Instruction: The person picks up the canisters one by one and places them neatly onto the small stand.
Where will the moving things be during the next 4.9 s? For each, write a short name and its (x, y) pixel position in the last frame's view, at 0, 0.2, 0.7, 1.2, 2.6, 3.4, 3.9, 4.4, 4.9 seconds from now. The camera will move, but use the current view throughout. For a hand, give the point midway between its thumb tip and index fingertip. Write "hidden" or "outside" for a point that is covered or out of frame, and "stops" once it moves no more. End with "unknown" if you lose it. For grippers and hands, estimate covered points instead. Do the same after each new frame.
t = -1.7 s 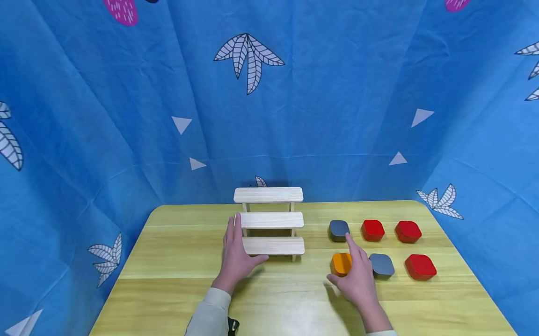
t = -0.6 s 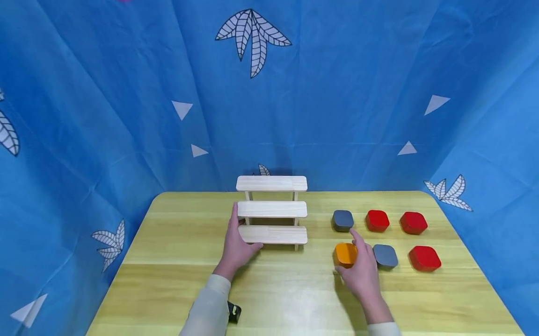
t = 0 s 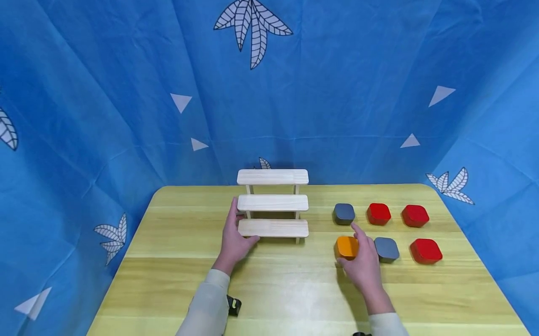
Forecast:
orange square canister: (346, 248) (346, 248) (346, 248) (347, 248) (343, 239) (335, 231) (329, 225) (322, 221) (316, 216)
right hand: (347, 240) (347, 240) (347, 240) (347, 240) (344, 231) (336, 223) (330, 217) (323, 214) (317, 209)

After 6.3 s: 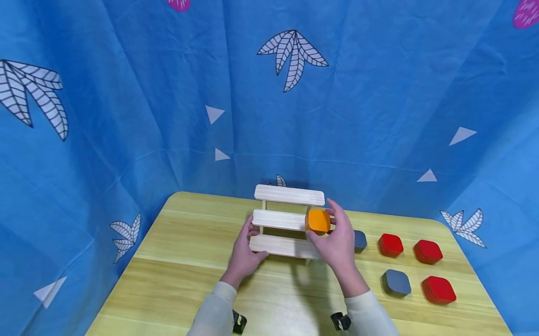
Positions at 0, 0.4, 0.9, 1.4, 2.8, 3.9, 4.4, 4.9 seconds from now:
orange square canister: (318, 221) (313, 216) (301, 208) (293, 204) (279, 194) (272, 189) stops
right hand: (318, 215) (313, 209) (303, 202) (294, 197) (280, 188) (273, 183) (274, 181) (277, 185)

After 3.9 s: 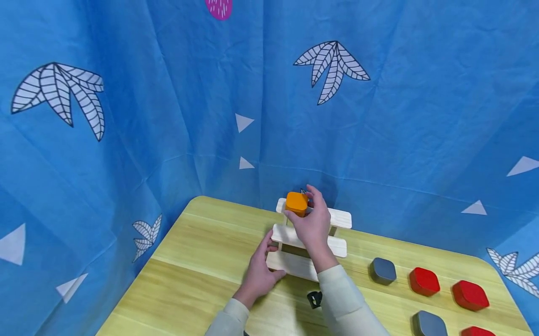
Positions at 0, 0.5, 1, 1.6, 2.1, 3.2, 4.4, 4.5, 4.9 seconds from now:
right hand: (298, 197) (298, 195) (302, 200) (312, 206) (322, 211) (344, 224) (376, 239) (379, 241) (387, 246)

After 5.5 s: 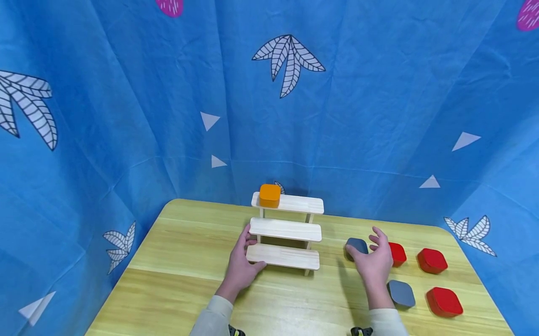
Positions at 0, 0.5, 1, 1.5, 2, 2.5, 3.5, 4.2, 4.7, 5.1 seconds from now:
gray square canister: (357, 247) (357, 247) (357, 247) (357, 247) (354, 246) (354, 245) (354, 239) (353, 230) (351, 223) (346, 218)
right hand: (362, 234) (362, 238) (360, 240) (358, 241) (357, 241) (357, 241) (357, 232) (357, 223) (355, 216) (350, 211)

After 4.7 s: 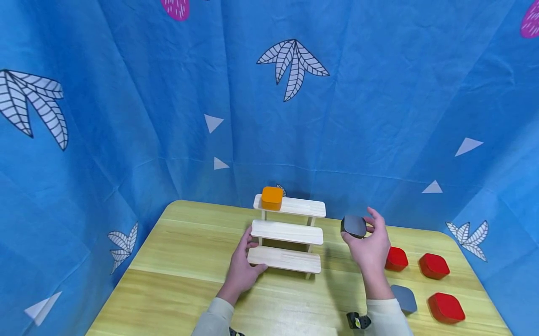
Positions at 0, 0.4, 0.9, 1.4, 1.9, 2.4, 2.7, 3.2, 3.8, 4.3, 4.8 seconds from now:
gray square canister: (354, 227) (349, 222) (339, 214) (331, 210) (324, 208) (318, 205) (315, 204) (312, 203) stops
right hand: (357, 219) (352, 214) (341, 208) (333, 204) (326, 202) (319, 199) (317, 198) (313, 197) (312, 198) (318, 203) (324, 211)

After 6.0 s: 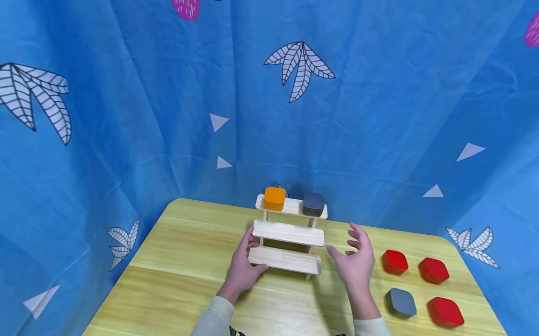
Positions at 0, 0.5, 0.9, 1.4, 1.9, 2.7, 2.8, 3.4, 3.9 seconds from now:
right hand: (340, 234) (348, 242) (353, 247) (364, 256) (374, 265) (396, 279) (399, 281) (408, 286) (404, 290)

